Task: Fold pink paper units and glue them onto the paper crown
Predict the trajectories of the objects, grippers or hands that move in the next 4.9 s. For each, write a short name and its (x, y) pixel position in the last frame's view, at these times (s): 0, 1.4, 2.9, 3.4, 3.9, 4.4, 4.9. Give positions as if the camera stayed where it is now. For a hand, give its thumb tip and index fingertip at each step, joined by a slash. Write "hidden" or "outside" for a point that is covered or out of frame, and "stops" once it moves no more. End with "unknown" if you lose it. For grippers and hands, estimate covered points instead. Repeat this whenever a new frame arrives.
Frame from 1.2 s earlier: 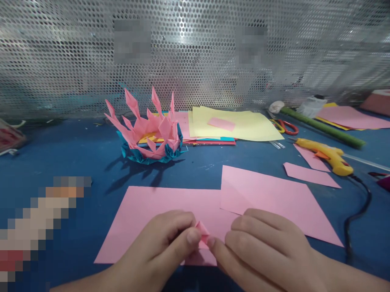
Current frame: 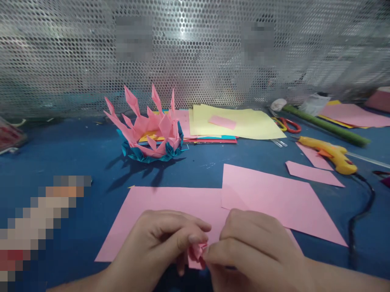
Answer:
small folded pink paper flower: (198, 251) (202, 250) (200, 238) (203, 222) (203, 233) (203, 241) (202, 244)
left hand: (203, 231)/(211, 251) (223, 269)/(246, 251) (210, 223)/(198, 228) (208, 230)/(209, 221) (214, 233)/(215, 229) (212, 228)/(219, 264) (215, 224)/(223, 249)
right hand: (211, 241)/(210, 262) (212, 241)/(212, 251) (214, 237)/(210, 248) (221, 223)/(208, 227) (217, 232)/(214, 251) (225, 240)/(218, 255) (217, 241)/(209, 251)

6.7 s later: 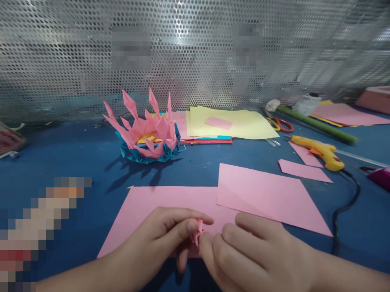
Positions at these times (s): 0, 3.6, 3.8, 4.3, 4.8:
small folded pink paper flower: (198, 232) (190, 212) (190, 210) stops
yellow hot glue gun: (321, 151) (330, 120) (340, 84) (245, 139) (236, 159)
left hand: (208, 216)/(216, 226) (199, 217)/(196, 205) (198, 211)/(194, 202) (200, 212)/(196, 205) (199, 209)/(195, 203)
right hand: (209, 246)/(207, 251) (313, 128)/(306, 129) (301, 122)/(308, 124) (252, 165)/(254, 160) (234, 176)/(244, 166)

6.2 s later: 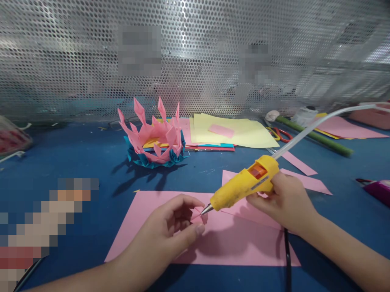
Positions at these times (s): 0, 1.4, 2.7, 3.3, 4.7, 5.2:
yellow hot glue gun: (247, 183) (248, 183) (248, 184) (252, 185) (266, 150) (287, 155)
left hand: (207, 219)/(206, 214) (208, 223)/(205, 215) (209, 223)/(204, 215) (210, 225)/(209, 215) (209, 230)/(212, 212) (208, 230)/(209, 213)
right hand: (254, 188)/(265, 194) (255, 186)/(265, 194) (257, 183)/(266, 196) (253, 180)/(261, 193) (250, 168)/(265, 168) unknown

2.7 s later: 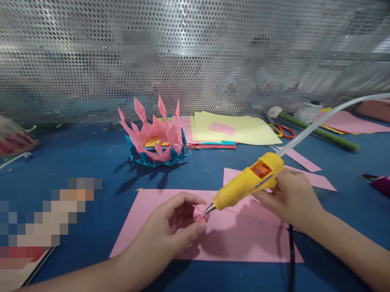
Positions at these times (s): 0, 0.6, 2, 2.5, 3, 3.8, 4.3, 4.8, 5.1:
small folded pink paper flower: (201, 214) (202, 216) (204, 216) (202, 216) (209, 227) (199, 205) (203, 212) (203, 217) (204, 222)
yellow hot glue gun: (250, 181) (254, 182) (268, 147) (289, 151) (306, 155) stops
left hand: (210, 220)/(205, 212) (211, 222)/(211, 212) (211, 227)/(214, 209) (210, 226)/(211, 210) (216, 237)/(220, 230) (207, 215)/(207, 198) (218, 225)/(213, 196) (214, 222)/(214, 196) (217, 227)/(215, 203)
right hand: (259, 179)/(268, 192) (255, 176)/(263, 190) (252, 165)/(267, 165) unknown

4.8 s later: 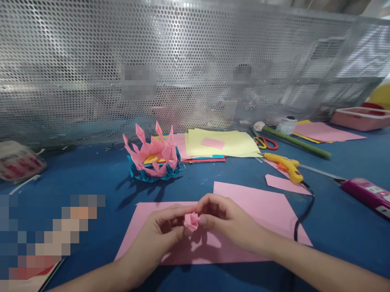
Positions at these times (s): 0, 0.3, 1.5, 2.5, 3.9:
small folded pink paper flower: (191, 221) (192, 225) (221, 177) (220, 177) (206, 188)
pink and blue paper crown: (154, 160) (154, 160) (160, 157) hidden (174, 176)
left hand: (200, 225)/(201, 204) (202, 228)/(202, 209) (173, 164)/(149, 127) unknown
right hand: (194, 220)/(197, 216) (195, 222)/(199, 222) (225, 174)/(221, 184) (223, 174)/(224, 182) (209, 185)/(213, 194)

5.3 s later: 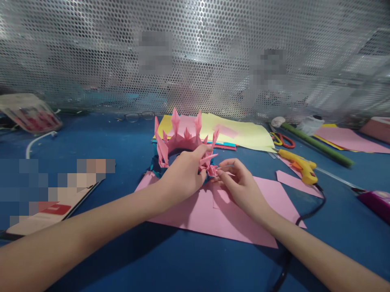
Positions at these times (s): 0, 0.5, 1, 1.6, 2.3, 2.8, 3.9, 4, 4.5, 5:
left hand: (200, 170)/(213, 151) (199, 171)/(213, 152) (202, 172)/(215, 151) (203, 172)/(214, 154) (202, 175)/(214, 156) (201, 175)/(215, 157) (203, 174)/(212, 164) (202, 174)/(212, 163) (202, 174)/(216, 165) (203, 176)/(215, 162)
right hand: (217, 169)/(221, 169) (212, 174)/(218, 171) (211, 174)/(213, 168) (211, 175)/(211, 170) stops

